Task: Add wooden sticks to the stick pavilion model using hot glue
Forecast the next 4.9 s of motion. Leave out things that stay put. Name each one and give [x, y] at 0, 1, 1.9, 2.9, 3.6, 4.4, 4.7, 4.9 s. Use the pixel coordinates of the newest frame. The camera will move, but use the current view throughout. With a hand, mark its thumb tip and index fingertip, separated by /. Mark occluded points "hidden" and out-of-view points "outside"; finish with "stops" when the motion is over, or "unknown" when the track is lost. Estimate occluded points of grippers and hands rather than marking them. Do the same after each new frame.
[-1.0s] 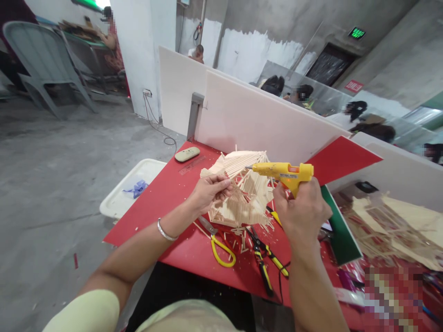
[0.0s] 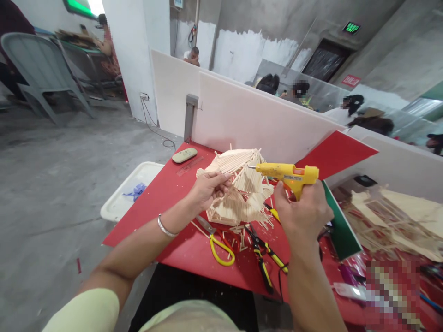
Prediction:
yellow hot glue gun: [289, 175] [278, 170] [290, 169] [284, 170] [284, 170] [283, 168] [283, 168] [280, 168]
right hand: [281, 185]/[293, 185] [272, 181]/[285, 180] [282, 179]/[295, 180] [279, 181]/[292, 178] [279, 181]/[293, 176] [280, 180]/[292, 177] [279, 179]/[290, 177] [276, 178]/[288, 178]

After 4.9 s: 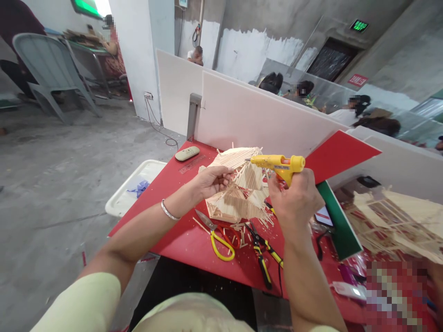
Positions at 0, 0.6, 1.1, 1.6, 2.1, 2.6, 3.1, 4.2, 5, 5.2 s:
yellow hot glue gun: [280, 165] [276, 170] [272, 170] [303, 220] [290, 245] [285, 240] [293, 250] stops
thin wooden stick: [239, 167] [236, 169] [233, 172] [204, 196] [259, 258] [248, 229] [225, 176] [226, 169] stops
left hand: [233, 171]/[233, 172] [228, 168]/[230, 174] [230, 173]/[230, 176] [205, 192]/[205, 191] [268, 259]/[261, 264] [250, 226]/[246, 225] [222, 175]/[224, 182] stops
right hand: [276, 175]/[288, 175] [271, 179]/[285, 180] [269, 181]/[281, 178] [301, 230]/[306, 238] [300, 252]/[298, 259] [299, 245]/[300, 233] [242, 193]/[242, 173] [234, 179]/[233, 162] stops

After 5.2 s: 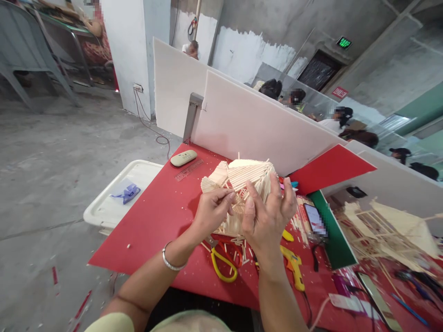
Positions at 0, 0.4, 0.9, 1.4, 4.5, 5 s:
thin wooden stick: [239, 189] [239, 190] [264, 250] [291, 285] hidden hidden
left hand: [236, 194]/[238, 202] [224, 199]/[227, 196] [248, 243]/[247, 236] [292, 285]/[288, 278] [251, 272]/[253, 266] [236, 266]/[237, 266]
right hand: [250, 201]/[248, 182] [255, 209]/[260, 187] [281, 261]/[282, 262] [297, 299]/[293, 294] unknown

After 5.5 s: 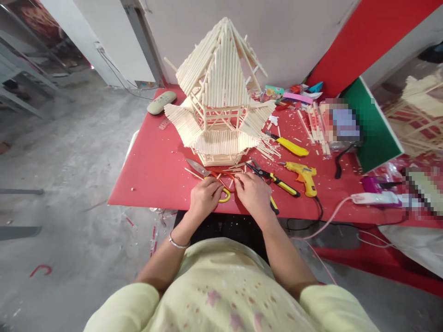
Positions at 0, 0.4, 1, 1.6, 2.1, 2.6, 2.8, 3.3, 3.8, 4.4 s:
scissors with yellow and red handles: [211, 177] [211, 177] [211, 177] [211, 177] [211, 177] [211, 177] [211, 177] [211, 177] [211, 177] [194, 177]
left hand: [222, 186]/[224, 187] [218, 184]/[221, 184] [214, 182]/[216, 181] [219, 187]/[219, 182] [232, 197]/[232, 187] [236, 181]/[235, 183] [233, 180]/[233, 184] [226, 181]/[229, 181] [227, 185]/[229, 185] [213, 179]/[215, 180]
right hand: [237, 179]/[235, 178] [225, 174]/[224, 175] [236, 174]/[236, 172] [248, 177]/[245, 176] [245, 184]/[244, 185] [240, 179]/[236, 179] [258, 171]/[255, 171] [247, 179]/[246, 179] [250, 173]/[248, 173] [234, 185]/[230, 180]

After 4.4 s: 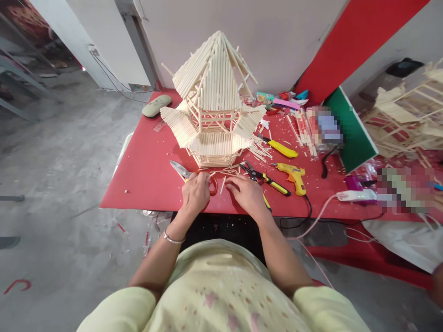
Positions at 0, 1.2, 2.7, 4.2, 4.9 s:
short wooden stick: [223, 185] [233, 178] [202, 162] [180, 88] [184, 129]
left hand: [209, 179]/[210, 181] [230, 178]/[232, 179] [192, 157]/[195, 159] [171, 88]/[183, 102] [174, 131]/[179, 135]
right hand: [229, 185]/[225, 181] [239, 179]/[235, 177] [216, 165]/[209, 160] [199, 96]/[188, 68] [203, 128]/[192, 96]

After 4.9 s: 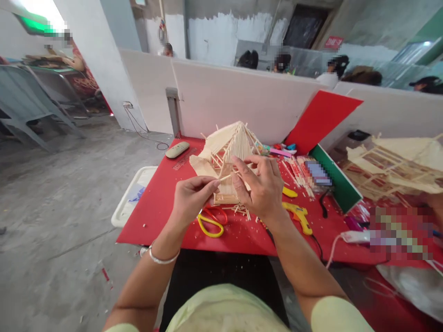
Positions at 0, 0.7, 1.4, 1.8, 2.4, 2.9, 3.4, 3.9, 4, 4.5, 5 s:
scissors with yellow and red handles: [206, 218] [206, 218] [210, 219] [242, 241] [263, 251] [267, 260] [266, 266] [264, 265] [263, 263] [224, 216] [219, 214]
short wooden stick: [226, 177] [223, 231] [197, 219] [223, 220] [243, 225] [247, 233] [243, 236] [244, 237] [243, 237] [235, 224] [246, 218]
left hand: [219, 178]/[218, 180] [223, 221]/[224, 218] [194, 219]/[194, 215] [220, 222]/[223, 223] [244, 229]/[250, 232] [248, 238]/[253, 241] [241, 242]/[248, 250] [246, 242]/[245, 253] [245, 240]/[244, 250] [235, 227]/[235, 221] [251, 219]/[250, 221]
right hand: [237, 177]/[232, 158] [240, 228]/[236, 221] [218, 226]/[217, 206] [234, 250]/[237, 224] [253, 254]/[251, 237] [257, 262]/[255, 250] [256, 267]/[252, 252] [255, 264]/[253, 249] [256, 263]/[253, 247] [232, 225]/[231, 208] [274, 238]/[281, 214]

